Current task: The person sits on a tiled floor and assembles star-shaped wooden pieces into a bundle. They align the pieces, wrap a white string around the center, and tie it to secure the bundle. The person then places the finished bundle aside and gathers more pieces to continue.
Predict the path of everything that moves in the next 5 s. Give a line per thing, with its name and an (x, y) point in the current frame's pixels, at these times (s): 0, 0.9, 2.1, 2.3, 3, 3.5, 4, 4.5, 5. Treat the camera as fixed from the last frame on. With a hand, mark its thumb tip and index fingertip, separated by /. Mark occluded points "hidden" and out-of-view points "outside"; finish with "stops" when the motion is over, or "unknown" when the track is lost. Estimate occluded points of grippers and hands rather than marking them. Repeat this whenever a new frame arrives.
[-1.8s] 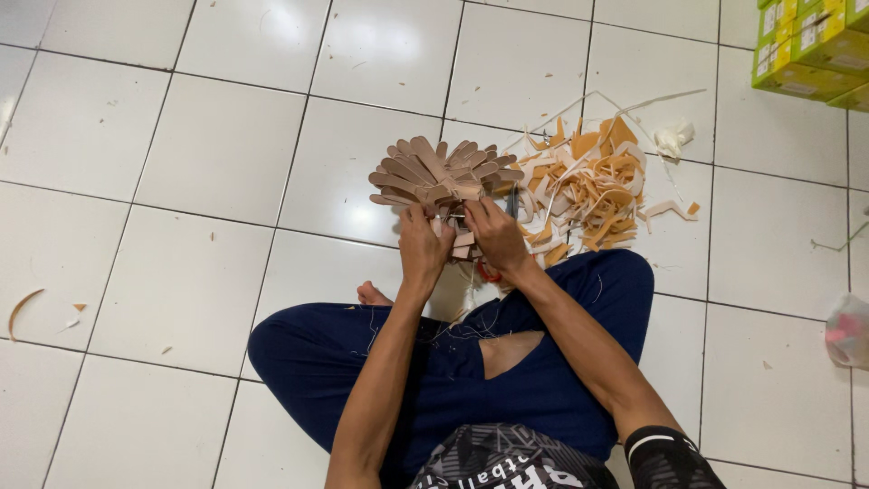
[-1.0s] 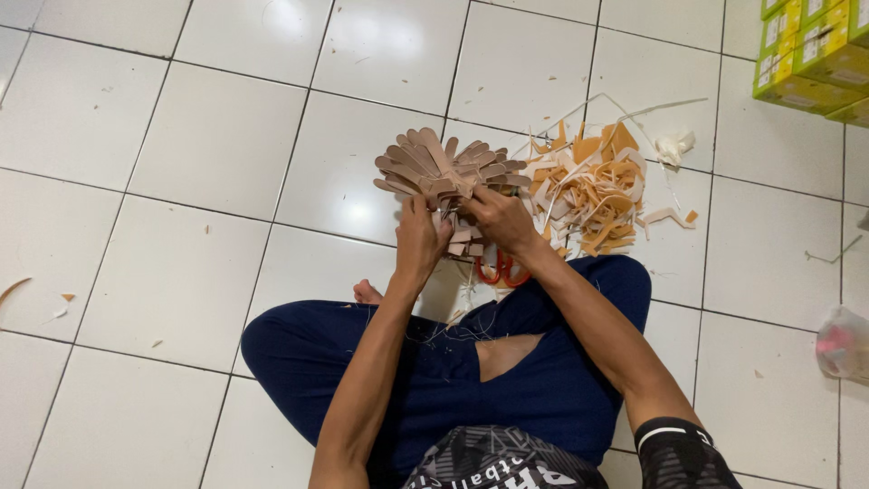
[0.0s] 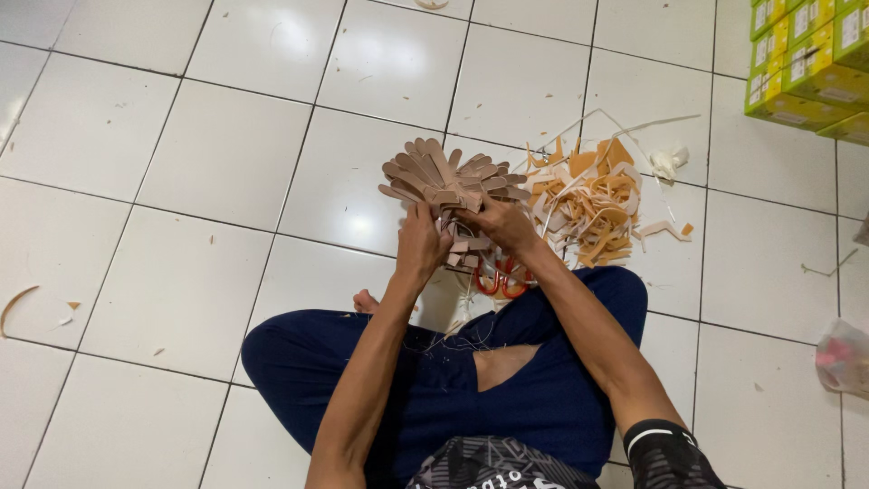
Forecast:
bundle of tan cut-out pieces: (452, 193) (453, 192) (459, 195) (457, 196) (452, 196) (459, 203) (442, 221) (445, 212) (438, 209)
left hand: (444, 232)/(433, 214) (447, 229)/(444, 212) (451, 230)/(444, 230) (450, 237)/(443, 224) (441, 232)/(436, 226) (449, 231)/(449, 231) (459, 223)/(460, 217) (467, 250)/(466, 239) (449, 241)/(448, 233)
right hand: (457, 221)/(446, 206) (456, 225)/(460, 215) (463, 239)/(467, 240) (458, 237)/(463, 233) (454, 224)/(456, 221) (475, 226)/(479, 234) (462, 244)/(454, 242) (469, 239)/(466, 237) (455, 239)/(453, 235)

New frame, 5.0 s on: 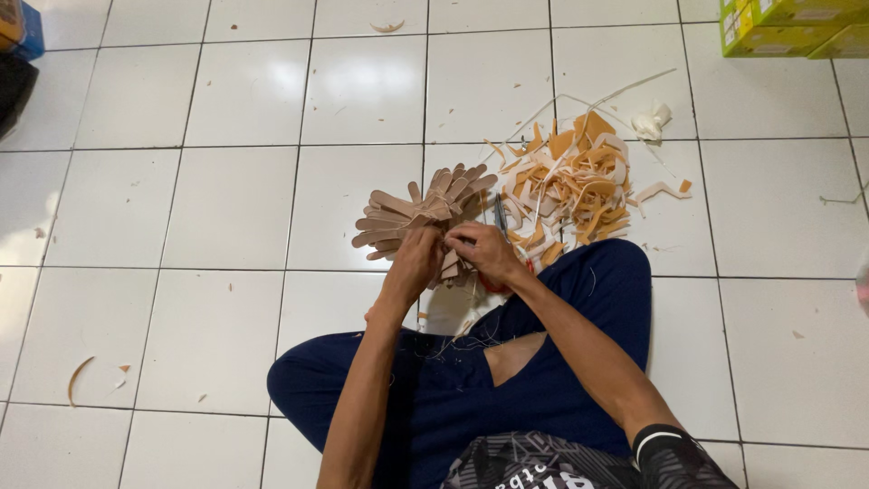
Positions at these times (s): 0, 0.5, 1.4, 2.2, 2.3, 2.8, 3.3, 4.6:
bundle of tan cut-out pieces: (425, 219) (430, 218) (432, 222) (440, 222) (438, 222) (440, 217) (442, 215) (354, 240)
left hand: (441, 247)/(438, 239) (451, 244)/(447, 237) (446, 247)/(443, 245) (436, 230)/(440, 243) (431, 231)/(438, 242) (443, 220)/(448, 228) (456, 249)/(449, 239) (360, 221)/(359, 218)
right hand: (448, 243)/(447, 239) (457, 235)/(453, 238) (466, 226)/(474, 237) (471, 203)/(483, 225) (470, 213)/(475, 230) (462, 250)/(480, 243) (460, 236)/(472, 235) (498, 248)/(504, 233)

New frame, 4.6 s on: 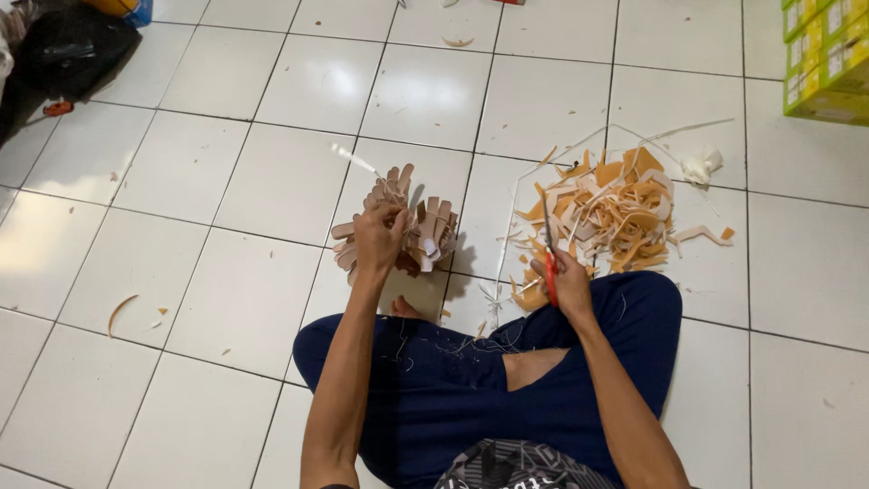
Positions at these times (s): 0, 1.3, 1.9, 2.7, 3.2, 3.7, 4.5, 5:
red-handled scissors: (550, 250) (530, 261) (516, 273) stops
white string: (373, 174) (391, 216) (437, 211) (407, 203) (389, 208) (392, 209) (401, 199) (398, 210)
left hand: (406, 210)/(405, 207) (416, 213)/(405, 198) (413, 233)/(419, 218) (404, 213)/(405, 210) (393, 218)/(396, 214) (387, 212)/(392, 209) (398, 222)/(398, 216) (393, 221)/(393, 218)
right hand: (530, 261)/(538, 248) (507, 271)/(526, 268) (453, 227)/(464, 213) (408, 206)/(409, 201) (403, 215)/(402, 210) (410, 225)/(414, 219) (413, 221)/(405, 222) (405, 223)/(400, 221)

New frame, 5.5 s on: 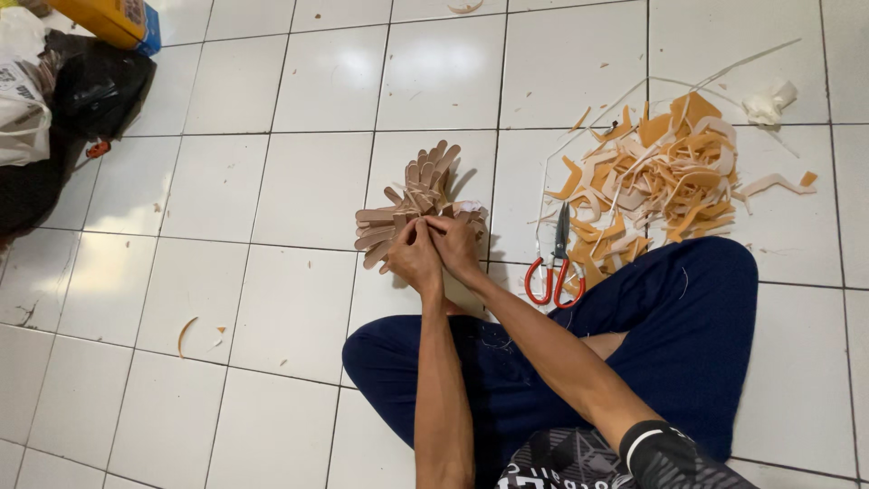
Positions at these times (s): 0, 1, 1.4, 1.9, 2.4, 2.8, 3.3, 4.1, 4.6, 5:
left hand: (419, 220)/(417, 219) (434, 234)/(426, 228) (436, 238)/(430, 228) (429, 226)/(426, 221) (429, 229)/(429, 216) (433, 228)/(429, 215) (432, 226)/(428, 216) (430, 231)/(423, 228) (425, 226)/(421, 226) (422, 231)/(428, 237)

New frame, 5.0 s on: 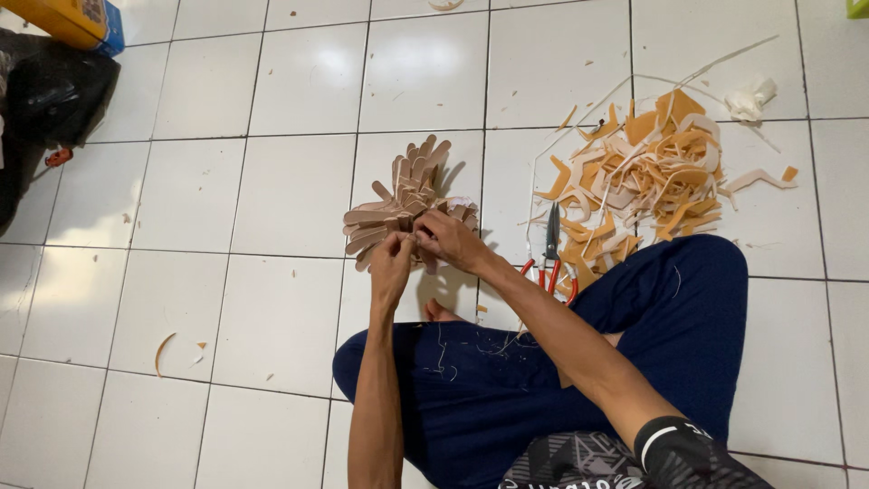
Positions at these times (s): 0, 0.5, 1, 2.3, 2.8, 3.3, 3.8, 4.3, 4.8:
bundle of tan cut-out pieces: (409, 211) (405, 217) (405, 218) (404, 218) (405, 218) (402, 231) (405, 237) (422, 246) (426, 240)
white string: (407, 217) (402, 230) (404, 238) (400, 239) (399, 238) (402, 245) (413, 255) (458, 251) (448, 241)
left hand: (411, 236)/(417, 241) (407, 248)/(412, 254) (408, 248)/(410, 267) (408, 244)/(402, 240) (388, 250)/(393, 239) (380, 244)/(400, 251) (426, 269)/(413, 253) (444, 255)/(440, 249) (441, 259)/(435, 253)
right hand: (412, 235)/(416, 231) (412, 240)/(414, 237) (409, 241)/(411, 237) (415, 238)/(412, 231) (416, 235)/(413, 230) (418, 249)/(415, 247) (427, 248)/(425, 241) (450, 248)/(449, 235) (445, 251)/(445, 249)

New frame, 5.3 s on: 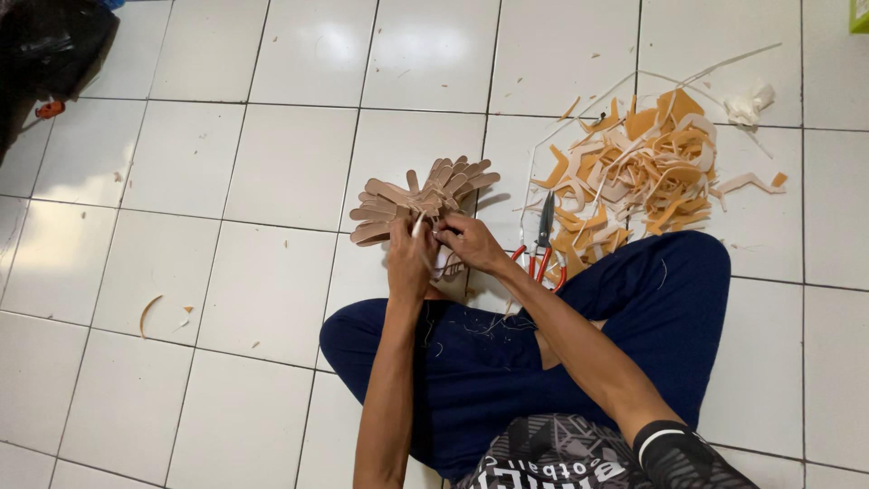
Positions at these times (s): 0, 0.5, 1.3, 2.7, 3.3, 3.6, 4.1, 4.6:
bundle of tan cut-out pieces: (424, 211) (435, 206) (443, 203) (460, 195) (452, 203) (397, 213) (363, 204) (352, 235)
white string: (422, 224) (436, 220) (419, 198) (519, 205) (452, 205) (316, 161) (340, 192) (286, 293)
left hand: (432, 232)/(425, 226) (439, 237)/(436, 223) (441, 233)/(439, 228) (463, 229)/(438, 202) (421, 206)/(431, 206) (335, 177)/(347, 175) (345, 216)/(348, 217) (294, 284)/(307, 277)
right hand: (437, 234)/(435, 233) (442, 235)/(438, 236) (441, 236)/(441, 237) (472, 201)/(482, 223) (577, 232)/(553, 239) (538, 249)/(552, 242) (519, 278)/(539, 246) (513, 273)/(529, 260)

